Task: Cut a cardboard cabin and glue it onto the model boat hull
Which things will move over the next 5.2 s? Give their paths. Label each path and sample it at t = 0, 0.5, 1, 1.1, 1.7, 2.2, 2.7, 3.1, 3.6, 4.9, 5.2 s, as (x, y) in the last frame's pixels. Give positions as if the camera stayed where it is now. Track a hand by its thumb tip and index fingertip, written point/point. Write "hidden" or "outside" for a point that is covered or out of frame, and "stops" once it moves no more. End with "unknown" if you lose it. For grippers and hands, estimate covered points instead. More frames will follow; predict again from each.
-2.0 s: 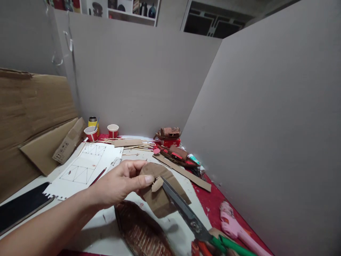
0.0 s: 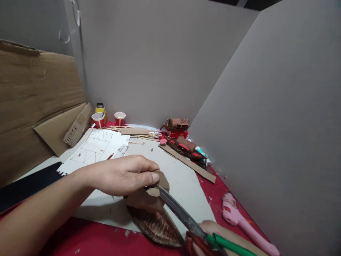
brown cardboard cabin piece: (149, 196) (151, 194) (157, 158) (160, 151) (172, 153) (160, 144) (165, 142) (166, 138) (182, 164) (173, 140) (166, 130)
green and orange scissors: hidden hidden (208, 204) (205, 186) (192, 179) (201, 188) (201, 188) (201, 188) (201, 188) (189, 178) (200, 174)
small oval cardboard offcut: (153, 192) (153, 189) (155, 205) (155, 208) (155, 208) (150, 203) (158, 192) (163, 184) hidden (182, 188) (182, 188)
left hand: (163, 178)/(148, 189) (165, 177)/(150, 188) (155, 141)/(153, 150) (151, 137)/(147, 143) (162, 149)/(157, 142) (156, 143)/(149, 133) (154, 137)/(148, 134) (155, 137)/(147, 135) (178, 173)/(163, 167) (167, 152)/(150, 147) (160, 143)/(146, 138)

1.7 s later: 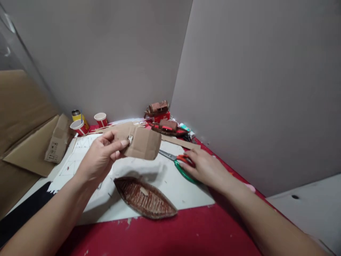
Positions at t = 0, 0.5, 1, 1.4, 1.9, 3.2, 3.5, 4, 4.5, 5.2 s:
brown cardboard cabin piece: (142, 142) (127, 137) (128, 135) (128, 131) (155, 148) (138, 130) (128, 123) (129, 121) (129, 123) (125, 134)
green and orange scissors: (174, 158) (166, 165) (166, 165) (166, 165) (166, 165) (175, 157) (181, 151) (188, 175) (171, 165) (178, 162)
small oval cardboard offcut: (144, 191) (141, 192) (146, 180) (150, 171) hidden (169, 168) stops
left hand: (131, 141)/(127, 136) (121, 138)/(115, 131) (114, 134)/(112, 132) (117, 134)/(112, 133) (153, 157)/(140, 157) (135, 143)/(121, 143) (124, 137)/(113, 136) (124, 140)/(115, 138) (125, 141)/(115, 138) (129, 146)/(118, 134)
right hand: (182, 162)/(183, 159) (148, 192)/(149, 198) (150, 194)/(148, 199) (158, 172)/(157, 176) (158, 161)/(151, 157) (185, 167)/(188, 164) (195, 165)/(195, 162) (186, 206)/(188, 188) (173, 179)/(177, 167) (185, 176)/(190, 171)

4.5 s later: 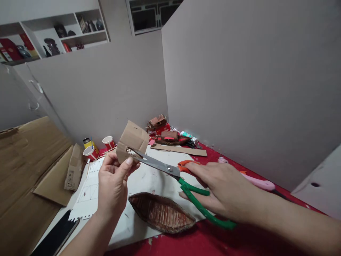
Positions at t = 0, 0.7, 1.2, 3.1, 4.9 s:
brown cardboard cabin piece: (133, 142) (131, 151) (116, 149) (131, 151) (137, 154)
green and orange scissors: (175, 171) (178, 167) (164, 158) (172, 170) (176, 177)
left hand: (132, 157)/(124, 156) (136, 160)/(126, 152) (120, 158)/(111, 153) (133, 161)/(126, 158) (138, 160)/(131, 160)
right hand: (182, 186)/(184, 174) (191, 180)/(195, 175) (177, 170)/(188, 166) (184, 181)/(185, 173) (184, 186)/(187, 180)

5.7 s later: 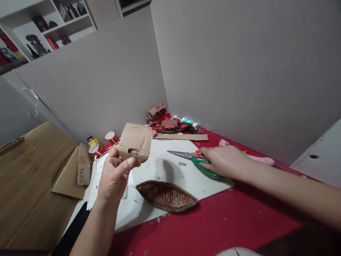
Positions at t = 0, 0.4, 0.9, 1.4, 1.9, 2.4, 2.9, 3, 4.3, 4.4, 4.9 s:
brown cardboard cabin piece: (135, 142) (161, 159) (162, 175) (160, 188) (163, 193) (164, 194) (166, 196) (166, 196) (167, 195) (168, 195) (170, 198)
brown model boat hull: (166, 196) (166, 196) (166, 196) (166, 196) (166, 196) (166, 196) (160, 204) (159, 205) (163, 204) (163, 203) (161, 197)
left hand: (136, 157)/(130, 149) (156, 175)/(152, 161) (155, 185)/(154, 183) (156, 198)/(152, 194) (156, 205)/(157, 202) (157, 207)/(158, 202) (157, 212)/(158, 203) (157, 211)/(158, 205) (161, 212)/(158, 206) (161, 212)/(157, 207) (162, 213)/(160, 211)
right hand: (200, 158)/(204, 159) (177, 155)/(167, 138) (172, 165)/(164, 167) (171, 182)/(164, 185) (174, 186)/(165, 189) (176, 187)/(170, 189) (176, 188)/(172, 190) stops

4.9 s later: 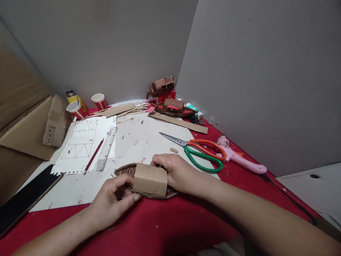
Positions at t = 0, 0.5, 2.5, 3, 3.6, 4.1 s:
brown model boat hull: (147, 183) (135, 168) (141, 177) (152, 187) (152, 188) (162, 191)
left hand: (138, 194)/(136, 191) (128, 193)/(137, 191) unknown

